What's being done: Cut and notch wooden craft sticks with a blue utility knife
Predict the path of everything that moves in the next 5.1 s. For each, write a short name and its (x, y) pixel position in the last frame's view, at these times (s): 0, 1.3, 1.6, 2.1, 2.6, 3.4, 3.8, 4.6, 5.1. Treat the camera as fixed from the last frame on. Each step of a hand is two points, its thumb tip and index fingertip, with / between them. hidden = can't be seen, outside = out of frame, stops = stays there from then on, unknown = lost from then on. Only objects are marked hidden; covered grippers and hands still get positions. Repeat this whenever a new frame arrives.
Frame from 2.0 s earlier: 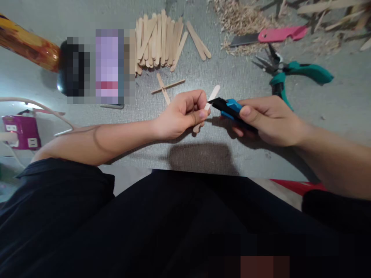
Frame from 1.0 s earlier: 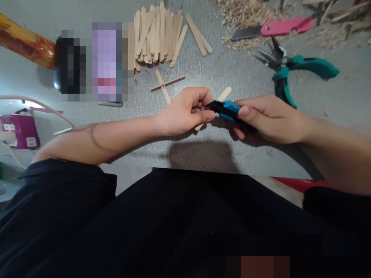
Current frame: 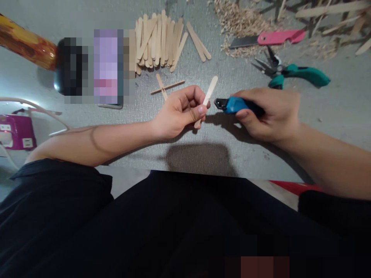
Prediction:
blue and black utility knife: (238, 107) (234, 110) (233, 111) (233, 107) (236, 109) (235, 118) (235, 115) (237, 118) (236, 124)
wooden craft stick: (206, 101) (205, 106) (204, 108) (204, 106) (206, 107) (206, 116) (207, 111) (206, 113) (205, 121)
left hand: (215, 112)/(198, 108) (217, 117)/(197, 112) (221, 116)/(197, 113) (220, 112)/(198, 110) (223, 115)/(197, 111) (228, 121)/(198, 122) (230, 120)/(200, 116) (224, 123)/(203, 130) (225, 134)/(202, 138)
right hand: (231, 114)/(225, 105) (235, 116)/(223, 114) (227, 121)/(222, 113) (224, 120)/(229, 97) (232, 120)/(230, 114) (234, 124)/(240, 123) (233, 121)/(244, 122) (233, 127)/(233, 123) (230, 133)/(231, 126)

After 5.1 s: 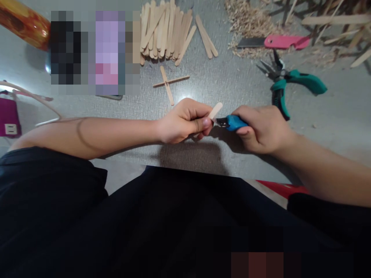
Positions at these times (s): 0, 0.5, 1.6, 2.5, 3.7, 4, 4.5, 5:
blue and black utility knife: (237, 124) (235, 121) (246, 110) (238, 110) stops
wooden craft stick: (209, 118) (208, 115) (212, 103) (211, 104) (211, 105) (211, 105) (211, 106) (213, 108)
left hand: (230, 131)/(204, 135) (233, 122)/(205, 133) (232, 109)/(208, 121) (235, 108)/(209, 121) (234, 110)/(209, 121) (234, 109)/(210, 120) (235, 114)/(209, 124) (231, 113)/(209, 123)
right hand: (232, 132)/(231, 126) (230, 132)/(237, 130) (258, 100)/(239, 128) (228, 121)/(228, 112) (230, 121)/(232, 115) (230, 121)/(232, 116) (229, 122)/(231, 118) (223, 125)/(231, 109)

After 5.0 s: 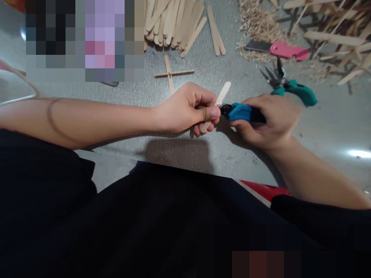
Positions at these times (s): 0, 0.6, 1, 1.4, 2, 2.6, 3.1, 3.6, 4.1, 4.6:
blue and black utility knife: (241, 113) (241, 112) (245, 111) (242, 112) (243, 114) (238, 124) (237, 122) (240, 119) (243, 118) (242, 117)
wooden craft stick: (216, 107) (214, 106) (214, 104) (215, 106) (216, 107) (213, 118) (212, 115) (214, 112) (218, 109) (217, 107)
left hand: (233, 114)/(210, 122) (231, 113)/(208, 121) (228, 112)/(209, 120) (227, 114)/(210, 123) (225, 116)/(210, 124) (221, 130)/(205, 137) (220, 123)/(207, 131) (230, 123)/(209, 128) (229, 120)/(211, 125) (229, 119)/(211, 124)
right hand: (224, 125)/(232, 110) (225, 127)/(237, 106) (240, 123)/(238, 115) (236, 124)/(234, 117) (236, 124)/(234, 118) (236, 132)/(244, 131) (236, 129)/(249, 132) (242, 123)/(243, 139) (252, 111)/(234, 136) (250, 110)/(234, 133)

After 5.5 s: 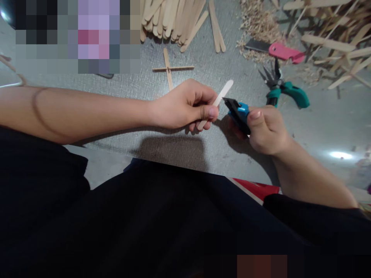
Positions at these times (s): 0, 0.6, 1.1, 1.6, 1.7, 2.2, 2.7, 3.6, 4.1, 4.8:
blue and black utility knife: (241, 114) (241, 113) (242, 111) (240, 111) (238, 112) (235, 121) (236, 120) (237, 119) (237, 115) (239, 108)
wooden craft stick: (216, 104) (216, 103) (217, 102) (216, 99) (215, 99) (212, 113) (216, 113) (214, 110) (216, 107) (216, 100)
left hand: (224, 116)/(209, 121) (230, 116)/(210, 119) (223, 113)/(217, 100) (237, 104)/(211, 103) (238, 105)/(209, 103) (227, 124)/(204, 113) (232, 119)/(206, 115) (224, 117)/(204, 113) (226, 110)/(208, 111) (232, 106)/(207, 104)
right hand: (248, 111)/(240, 136) (247, 113)/(242, 133) (246, 113)/(241, 133) (244, 114)/(240, 130) (242, 115)/(242, 130) (233, 127)/(235, 130) (234, 131)/(229, 124) (237, 128)/(235, 127) (238, 125)/(234, 124) (238, 116)/(238, 119)

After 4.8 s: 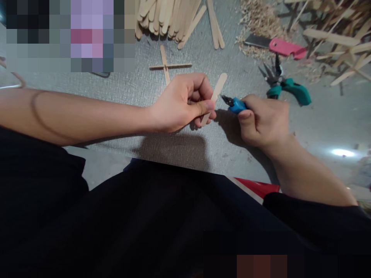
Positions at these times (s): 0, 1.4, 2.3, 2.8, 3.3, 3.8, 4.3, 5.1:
blue and black utility knife: (239, 107) (239, 109) (238, 112) (235, 120) (232, 121) (237, 113) stops
wooden craft stick: (214, 99) (215, 97) (215, 101) (210, 114) (210, 113) (213, 107) stops
left hand: (231, 104)/(206, 103) (238, 101)/(206, 101) (225, 104)/(207, 105) (223, 122)/(203, 115) (230, 123)/(203, 117) (247, 113)/(205, 111) (235, 114)/(204, 109) (222, 110)/(204, 111)
right hand: (238, 114)/(237, 117) (240, 118)/(238, 118) (239, 122)/(237, 119) (237, 127)/(240, 126) (230, 129)/(233, 127) (231, 128)/(232, 111) (236, 124)/(229, 116) (227, 125)/(231, 117)

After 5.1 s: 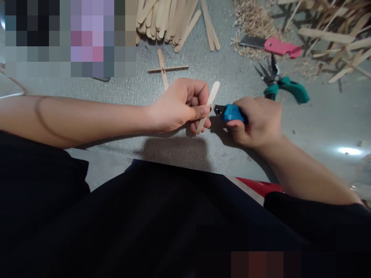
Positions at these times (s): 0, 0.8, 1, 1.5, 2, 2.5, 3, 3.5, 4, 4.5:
blue and black utility knife: (232, 114) (230, 113) (232, 108) (238, 102) (236, 104) (237, 108) (226, 111) (224, 113) (233, 107) (233, 121)
wooden craft stick: (208, 107) (205, 107) (203, 106) outside outside (201, 93) (202, 102) (201, 107) (201, 109) (208, 128)
left hand: (219, 110)/(201, 111) (220, 110)/(199, 108) (225, 110)/(197, 108) outside outside (223, 92)/(191, 96) (218, 105)/(195, 104) (216, 110)/(193, 109) (218, 114)/(194, 111) (208, 137)/(204, 135)
right hand: (224, 125)/(229, 117) (218, 124)/(226, 112) (217, 118)/(231, 107) (227, 108)/(230, 102) (225, 111)/(230, 104) (229, 118)/(225, 109) (223, 121)/(217, 113) (214, 122)/(219, 111) (220, 116)/(228, 105) (206, 131)/(214, 131)

